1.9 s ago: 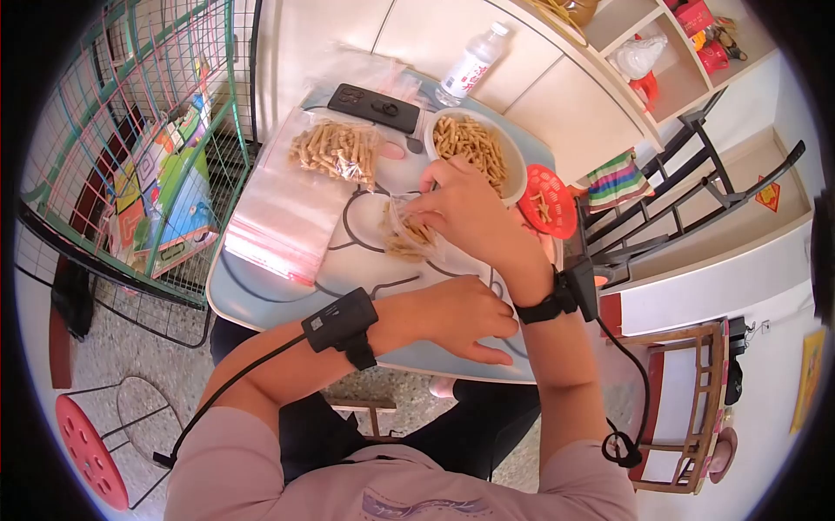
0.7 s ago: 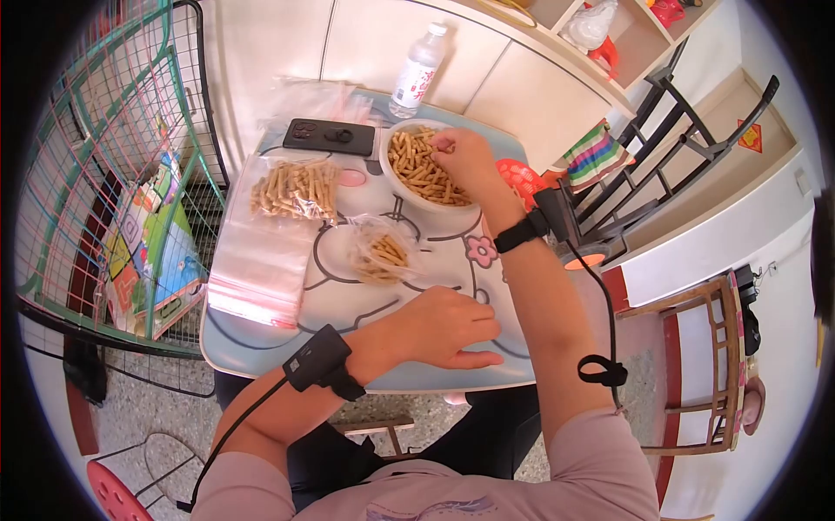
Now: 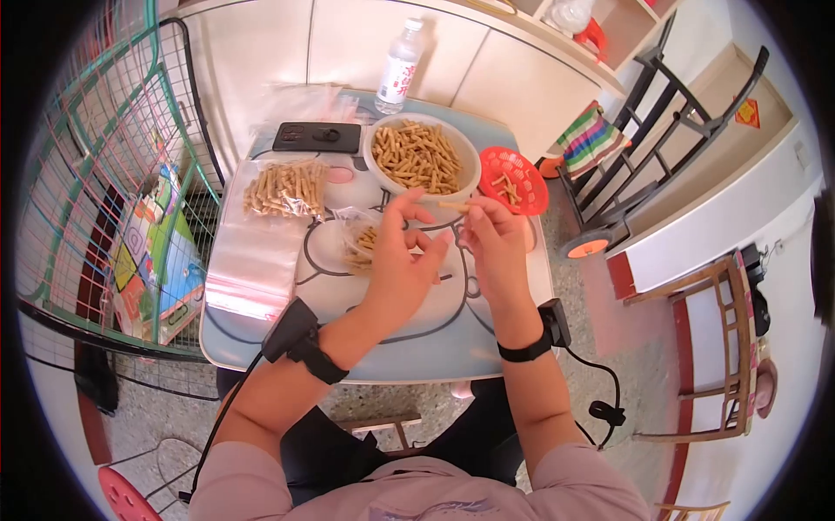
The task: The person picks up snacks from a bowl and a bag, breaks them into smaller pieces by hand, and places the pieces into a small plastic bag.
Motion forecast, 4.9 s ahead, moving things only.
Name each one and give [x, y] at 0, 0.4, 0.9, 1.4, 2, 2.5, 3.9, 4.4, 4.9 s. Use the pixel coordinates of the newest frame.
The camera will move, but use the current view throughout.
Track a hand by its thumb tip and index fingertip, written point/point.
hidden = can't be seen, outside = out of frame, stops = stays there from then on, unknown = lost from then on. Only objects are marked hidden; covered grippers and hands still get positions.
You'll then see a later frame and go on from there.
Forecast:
tan snack stick: [451, 206] [449, 231] [457, 248] [460, 233] [462, 242] [465, 233] [459, 240] [462, 250] [459, 250]
left hand: [448, 234]/[437, 209] [453, 238]/[448, 223] [462, 252]/[458, 243] [454, 241]/[450, 231] [457, 249]/[462, 231] [452, 234]/[455, 246] [441, 229]/[438, 264] [448, 237]/[437, 278] [461, 257]/[454, 244]
right hand: [473, 210]/[466, 203] [469, 228]/[455, 230] [459, 234]/[446, 247] [474, 237]/[471, 226] [460, 251]/[471, 239] [484, 236]/[476, 223] [475, 236]/[473, 239] [479, 235]/[477, 251] [474, 227]/[466, 251]

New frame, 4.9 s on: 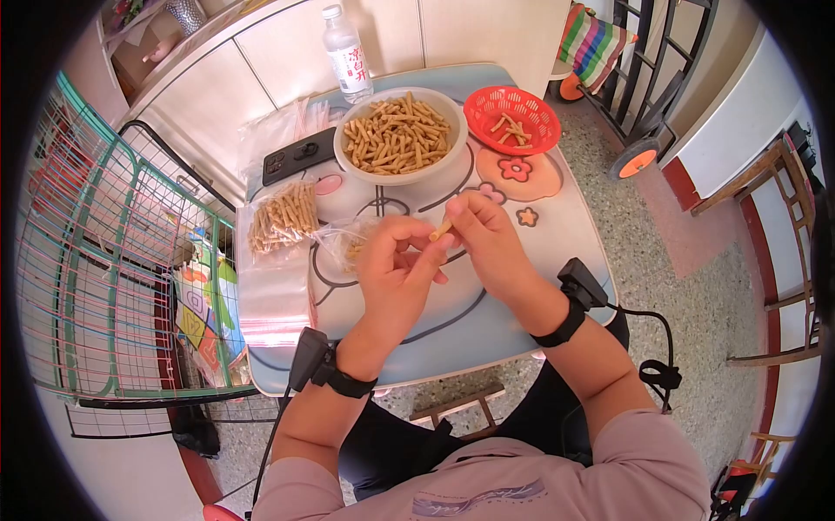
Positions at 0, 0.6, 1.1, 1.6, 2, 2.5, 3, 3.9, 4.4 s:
tan snack stick: [441, 231] [442, 228] [448, 215] [448, 221] [467, 198] [344, 271] hidden hidden hidden
left hand: [444, 238]/[428, 227] [439, 233]/[431, 216] [431, 223]/[438, 210] [439, 226]/[451, 203] [488, 297]/[476, 289] [497, 364]/[471, 348] [492, 357]/[465, 341] [472, 321]/[474, 317] [439, 238]/[420, 211]
right hand: [450, 198]/[454, 227] [454, 197]/[453, 227] [450, 228]/[445, 202] [444, 233]/[445, 211] [469, 190]/[477, 180] [359, 265]/[350, 257] [371, 213]/[370, 205] [415, 130]/[414, 120] [451, 193]/[440, 181]

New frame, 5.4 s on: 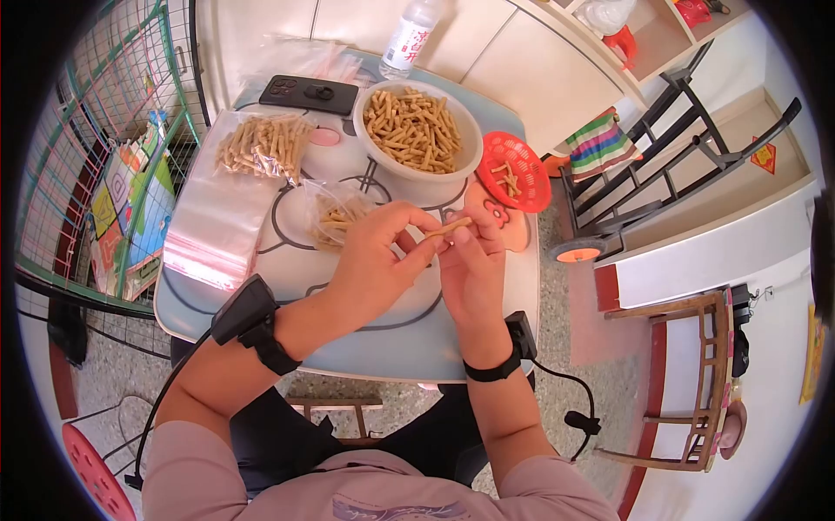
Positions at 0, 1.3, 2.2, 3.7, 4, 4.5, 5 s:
tan snack stick: [447, 228] [459, 230] [449, 244] [443, 245] [442, 245] [436, 221] [429, 192]
left hand: [437, 244]/[434, 228] [438, 233]/[435, 239] [432, 227]/[419, 267] [428, 224]/[417, 268] [427, 221]/[411, 272] [448, 253]/[439, 266] [452, 312]/[447, 296]
right hand: [460, 230]/[464, 211] [466, 237]/[473, 218] [471, 226]/[462, 255] [467, 235]/[463, 254] [465, 234]/[463, 255] [471, 244]/[452, 240] [438, 204]/[437, 189]

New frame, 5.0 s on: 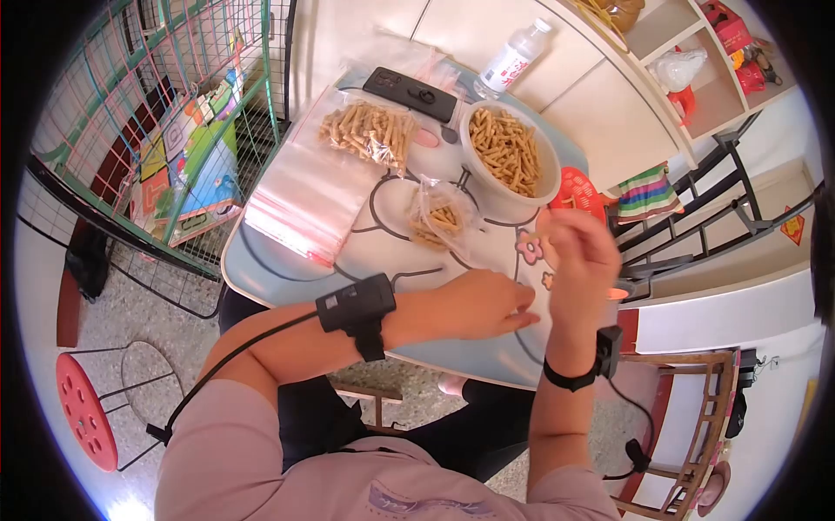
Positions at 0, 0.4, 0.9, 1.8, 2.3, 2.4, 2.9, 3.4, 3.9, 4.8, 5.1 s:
tan snack stick: hidden hidden hidden hidden hidden hidden [544, 207] [536, 240] [533, 252] [540, 257] [540, 261]
left hand: [526, 318]/[521, 304] [514, 337]/[527, 321] [512, 346]/[529, 336] [512, 341]/[523, 325] [511, 341]/[521, 326] [510, 340]/[522, 326] [523, 277]/[530, 243] [530, 253]/[528, 241] [534, 260]/[535, 245] [533, 247]/[520, 259] [537, 242]/[512, 273]
right hand: [550, 226]/[552, 214] [455, 218]/[455, 210] [456, 230]/[464, 226] [532, 172]/[531, 173] [523, 148]/[527, 140] [521, 146]/[525, 138] [545, 207]/[548, 201] [530, 248]/[539, 238] [532, 257]/[539, 245] [550, 259]/[550, 258] [558, 258]/[549, 275]

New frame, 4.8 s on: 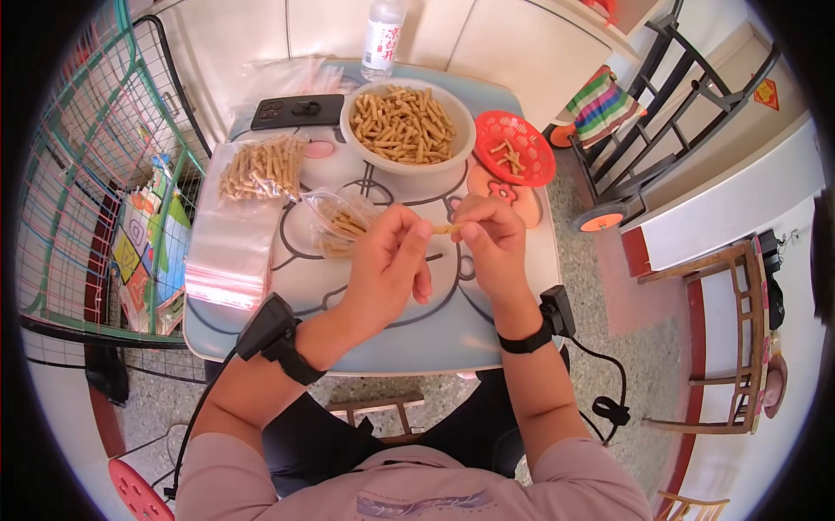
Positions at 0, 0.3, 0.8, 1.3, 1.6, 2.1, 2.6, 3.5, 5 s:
tan snack stick: [444, 229] [444, 235] [446, 235] [445, 234] [458, 233] [463, 232] [461, 231] [468, 215] hidden
left hand: [422, 223]/[420, 240] [423, 217]/[416, 260] [418, 214]/[414, 263] [442, 242]/[439, 237] [439, 237]/[447, 244] [451, 245]/[461, 259] [444, 240]/[461, 252] [477, 297]/[468, 295] [450, 330]/[464, 320]
right hand: [458, 226]/[461, 224] [464, 223]/[469, 244] [462, 231]/[465, 235] [462, 229]/[460, 221] [462, 240]/[455, 220] [465, 235]/[460, 226] [460, 238]/[451, 234] [466, 221]/[465, 214] [410, 105]/[410, 103]

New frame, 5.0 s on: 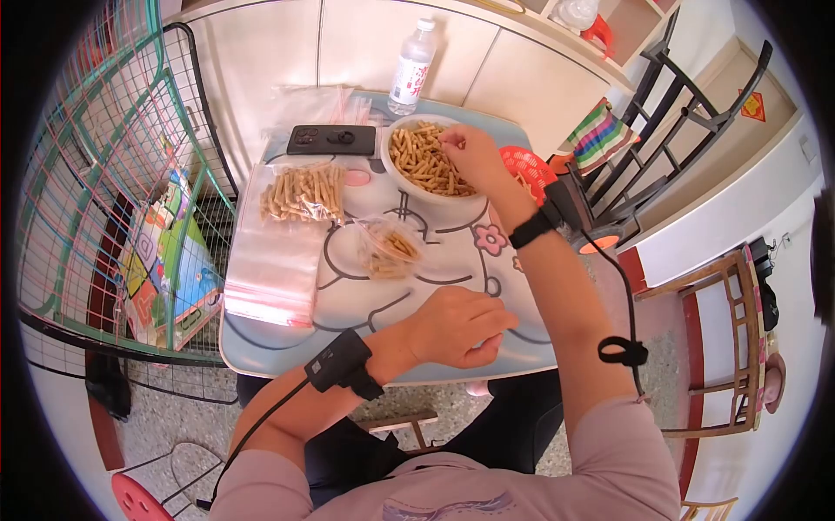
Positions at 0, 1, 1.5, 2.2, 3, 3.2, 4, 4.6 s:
tan snack stick: hidden [493, 223] [490, 251] [488, 255] [491, 247] [492, 246] [490, 253] [488, 252]
left hand: [494, 335]/[509, 325] [485, 264]/[469, 212] [490, 254]/[489, 240] [492, 259]/[489, 247] [486, 267]/[486, 261] [480, 262]/[487, 261] [481, 267]/[474, 260] [485, 263]/[482, 261]
right hand: [444, 142]/[442, 140] [505, 233]/[503, 228] [499, 259]/[490, 252] [492, 258]/[483, 254] [487, 257]/[487, 243] [494, 251]/[488, 240] [504, 257]/[495, 242] [502, 252]/[498, 240]

